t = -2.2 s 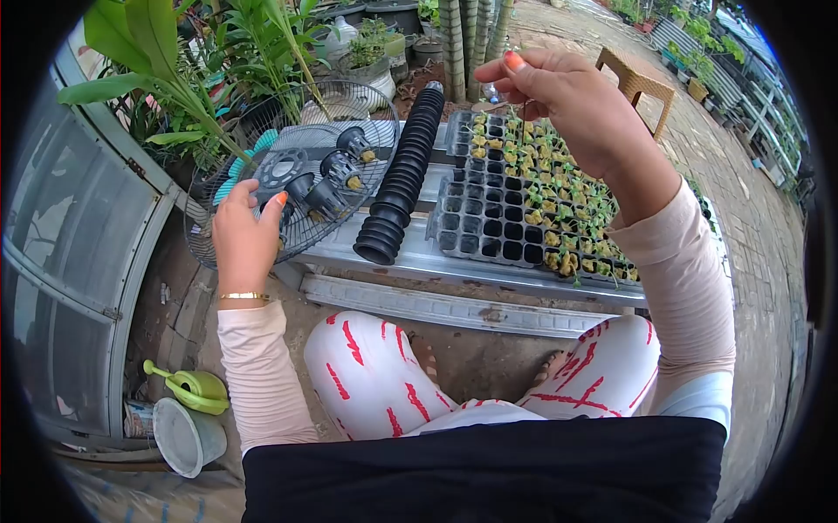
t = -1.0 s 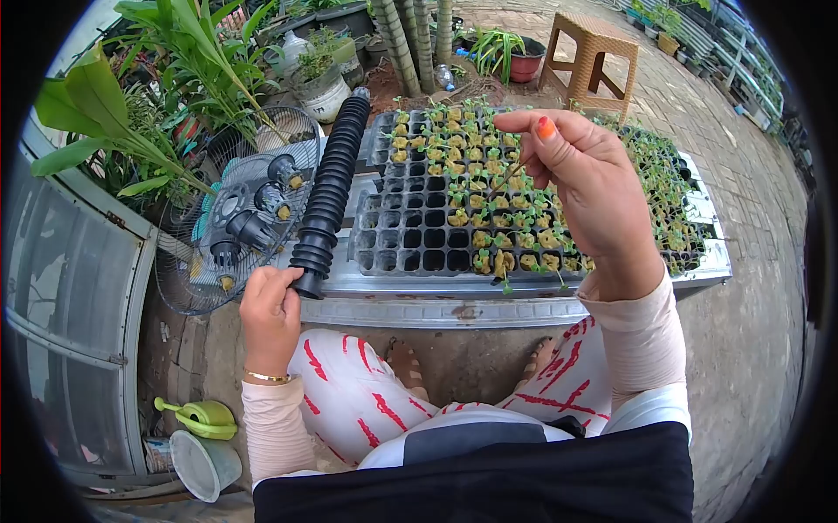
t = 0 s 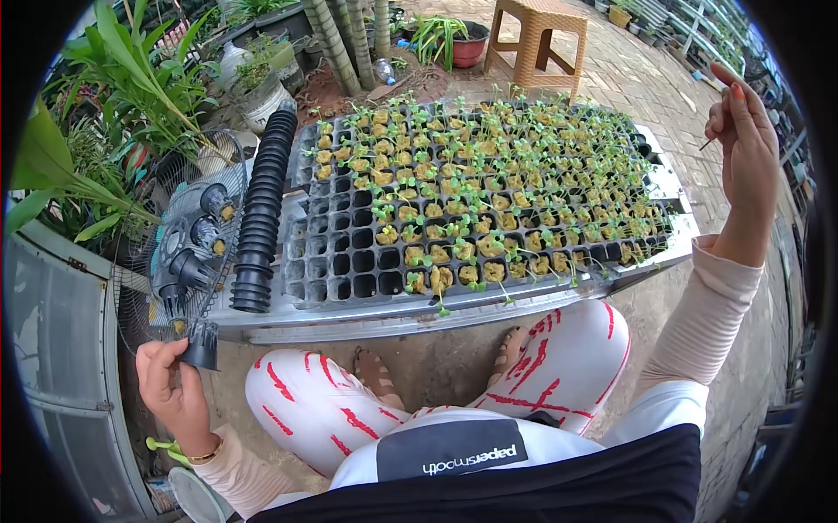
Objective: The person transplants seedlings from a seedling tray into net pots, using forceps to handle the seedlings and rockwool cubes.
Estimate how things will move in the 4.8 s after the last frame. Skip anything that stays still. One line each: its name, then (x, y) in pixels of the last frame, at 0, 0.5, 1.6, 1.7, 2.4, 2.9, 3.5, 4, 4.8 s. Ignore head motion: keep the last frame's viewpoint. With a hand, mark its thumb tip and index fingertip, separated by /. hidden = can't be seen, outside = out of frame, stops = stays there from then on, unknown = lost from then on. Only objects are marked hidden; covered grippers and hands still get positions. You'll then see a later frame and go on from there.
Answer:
black plastic net pot: (200, 346) (236, 350) (423, 150) (354, 197) (266, 213) (236, 230) (256, 274) (306, 269) (334, 271)
black plastic net pot: (199, 356) (233, 361) (481, 190) (404, 224) (277, 196) (312, 190) (304, 214) stops
left hand: (186, 366)/(181, 342) (222, 369)/(215, 350) (231, 329)/(222, 309) (230, 333)/(220, 310) (269, 243)/(235, 185) (249, 252)/(218, 210) (284, 315)/(231, 224) (330, 321)/(291, 223) (344, 307)/(336, 229)
right hand: (730, 89)/(708, 67) (642, 151)/(627, 121) (507, 178)/(437, 132) (436, 195)/(349, 164) (277, 163)/(274, 150) (322, 163)/(316, 150) (367, 159)/(383, 176) (451, 255)/(460, 224) (425, 255)/(415, 243)

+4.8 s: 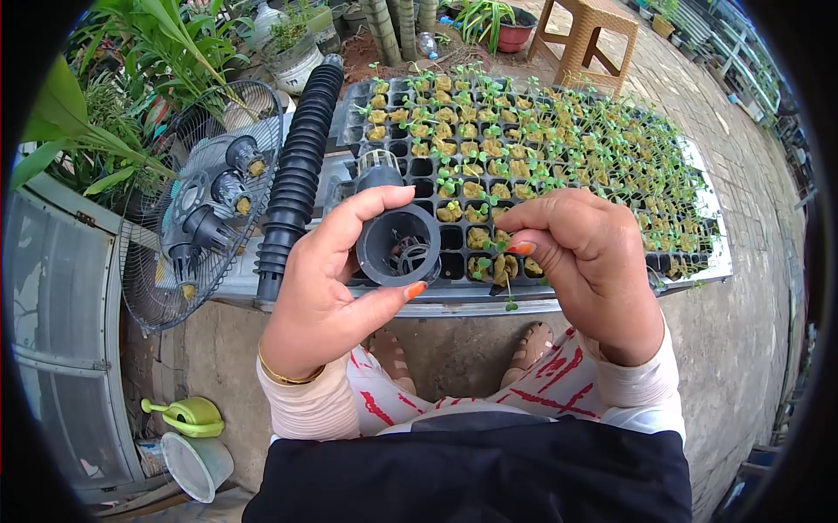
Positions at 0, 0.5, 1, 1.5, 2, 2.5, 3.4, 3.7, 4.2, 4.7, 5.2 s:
black plastic net pot: (398, 245) (383, 231) (386, 223) (447, 213) (447, 213) (447, 213) (447, 213) (419, 217) (337, 220) (330, 229) (344, 219)
seedling in rockwool cube: (479, 268) (479, 268) (479, 268) hidden hidden hidden (428, 269) (342, 269) (261, 298) (286, 283) (376, 260)
left hand: (407, 289)/(409, 195) (397, 269)/(385, 186) (404, 268)/(380, 175) (472, 317)/(481, 274) (465, 281)/(460, 260) (463, 278)/(456, 271) (401, 276)/(397, 258) (320, 279)/(313, 263) (240, 308)/(235, 295) (261, 294)/(256, 277) (342, 272)/(333, 254)
right hand: (516, 240)/(508, 224) (500, 247)/(497, 234) (494, 236)/(490, 232) (494, 233)/(492, 227) (499, 232)/(497, 228) (501, 236)/(497, 233) (545, 169)/(545, 177) (466, 221)/(486, 206) (388, 264)/(372, 243) (393, 278)/(350, 234) (421, 302)/(387, 204)

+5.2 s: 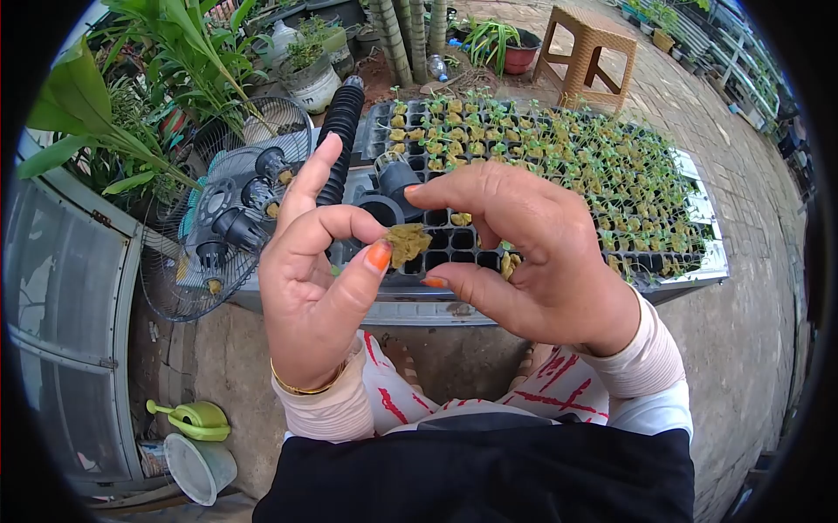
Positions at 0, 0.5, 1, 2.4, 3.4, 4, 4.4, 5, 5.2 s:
black plastic net pot: (377, 216) (377, 216) (377, 216) (371, 218) (425, 195) (441, 197) (453, 198) stops
seedling in rockwool cube: (407, 243) (444, 258) (432, 260) (549, 209) (557, 210) (546, 219) (534, 217) (534, 206) (533, 205)
left hand: (379, 253)/(373, 238) (422, 265)/(411, 250) (411, 267)/(403, 255) (363, 243)/(347, 226) (373, 206)/(399, 167) (394, 206)/(416, 169) (412, 210)/(433, 178) (424, 212)/(438, 183) (428, 213)/(438, 188)
right hand: (442, 277)/(421, 196) (494, 258)/(502, 238) (517, 298)/(514, 268) (558, 232)/(553, 180) (552, 235)/(564, 198) (542, 237)/(555, 204) (535, 236)/(543, 204) (542, 226)/(545, 199) (538, 227)/(542, 206)

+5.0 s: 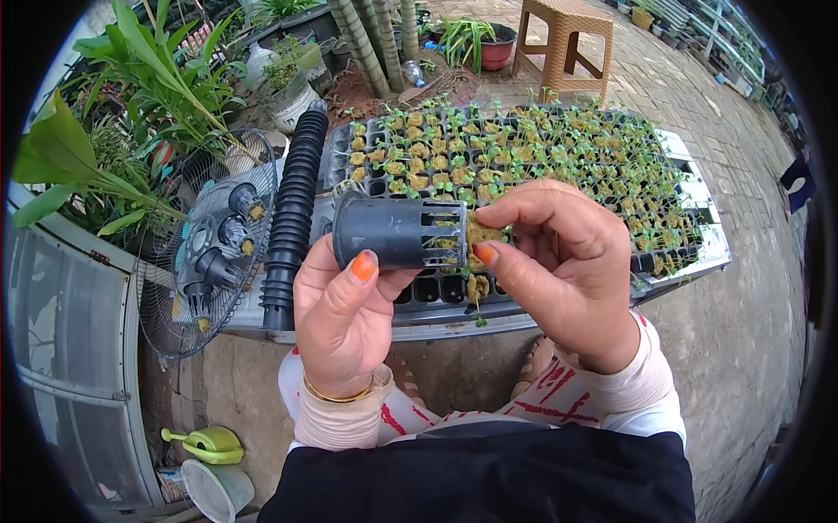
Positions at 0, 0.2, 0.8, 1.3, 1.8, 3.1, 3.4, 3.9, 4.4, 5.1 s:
black plastic net pot: (398, 234) (399, 232) (402, 246) (392, 241) (385, 244) (380, 250) (390, 243) (395, 240) (409, 242) (405, 265)
seedling in rockwool cube: (481, 231) (478, 232) (472, 243) (467, 242) (463, 261) (462, 269) (467, 254) (460, 246) stops
left hand: (355, 257)/(368, 223) (361, 257)/(370, 227) (371, 279)/(349, 217) (378, 270)/(355, 214) (362, 255)/(361, 222) (350, 265)/(338, 195) (333, 262)/(363, 197) (352, 258)/(366, 198) (373, 256)/(374, 200) (424, 294)/(339, 211)
right hand: (493, 252)/(492, 223) (487, 254)/(487, 233) (475, 261)/(472, 225) (473, 259)/(473, 208) (473, 287)/(466, 251) (479, 288)/(470, 256) (483, 272)/(483, 246) (481, 262)/(479, 239) (485, 260)/(490, 245) (494, 291)/(481, 220)

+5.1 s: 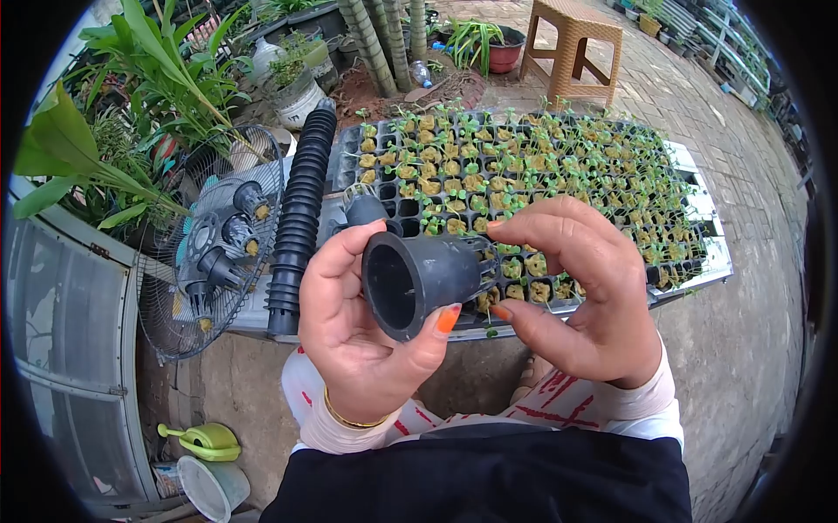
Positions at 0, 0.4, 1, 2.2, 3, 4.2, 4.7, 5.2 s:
black plastic net pot: (427, 278) (498, 300) (529, 227) (524, 214) (528, 209) (473, 298) (390, 257) (408, 253)
seedling in rockwool cube: (487, 261) (491, 275) (497, 275) (484, 271) (502, 266) (473, 280) (445, 268) (457, 274)
left hand: (444, 308)/(357, 219) (497, 357)/(417, 237) (478, 313)/(464, 271) (461, 295)/(448, 265) (481, 328)/(473, 272) (482, 334)/(442, 237) (436, 296)/(356, 215) (405, 258)/(399, 215)
right hand: (511, 305)/(503, 235) (509, 307)/(503, 237) (520, 294)/(508, 206) (515, 276)/(505, 205) (521, 270)/(511, 210) (498, 296)/(491, 236) (482, 320)/(480, 236) (506, 285)/(498, 215)

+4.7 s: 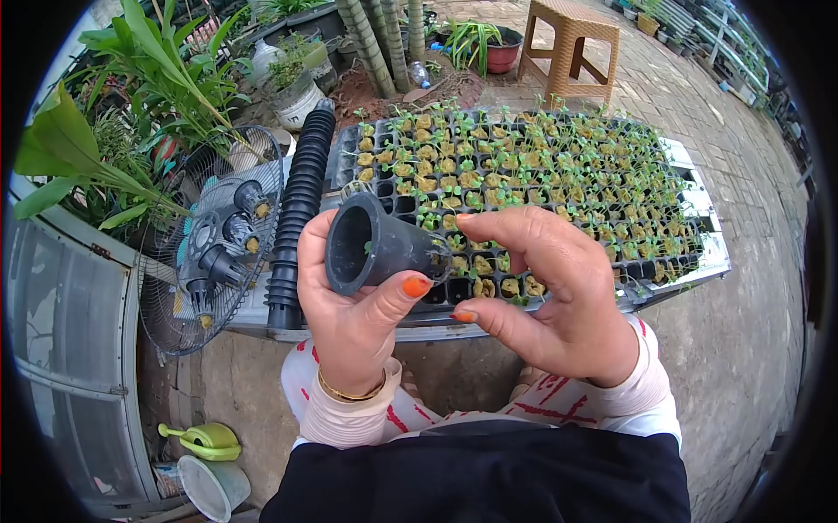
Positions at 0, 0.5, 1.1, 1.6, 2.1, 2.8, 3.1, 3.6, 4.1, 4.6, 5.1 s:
black plastic net pot: (384, 248) (401, 245) (407, 242) (422, 246) (388, 234) (402, 241) (427, 274) (403, 258) (142, 257) (183, 283) (166, 298)
black plastic net pot: (356, 191) (356, 191) (356, 191) (356, 191) (356, 191) (356, 191) (356, 191) (356, 191) (356, 191) (356, 191) (334, 239)
seedling in rockwool cube: (437, 259) (450, 265) (462, 257) (476, 255) (456, 253) (465, 247) (435, 261) (401, 258) (163, 283) (194, 306) (177, 318)
left hand: (427, 285)/(351, 209) (398, 249)/(393, 210) (392, 249)/(401, 214) (419, 253)/(411, 216) (364, 236)/(396, 211) (404, 259)/(382, 209) (468, 296)/(408, 224) (430, 289)/(381, 213) (141, 250)/(140, 233) (187, 274)/(182, 280) (244, 274)/(214, 217)
right hand: (475, 311)/(471, 227) (497, 274)/(489, 208) (484, 280)/(489, 263) (486, 262)/(498, 263) (500, 279)/(486, 246) (500, 289)/(496, 248) (511, 305)/(492, 226) (427, 306)/(425, 215) (147, 262)/(162, 218) (261, 183)/(267, 169) (391, 205)/(369, 191)

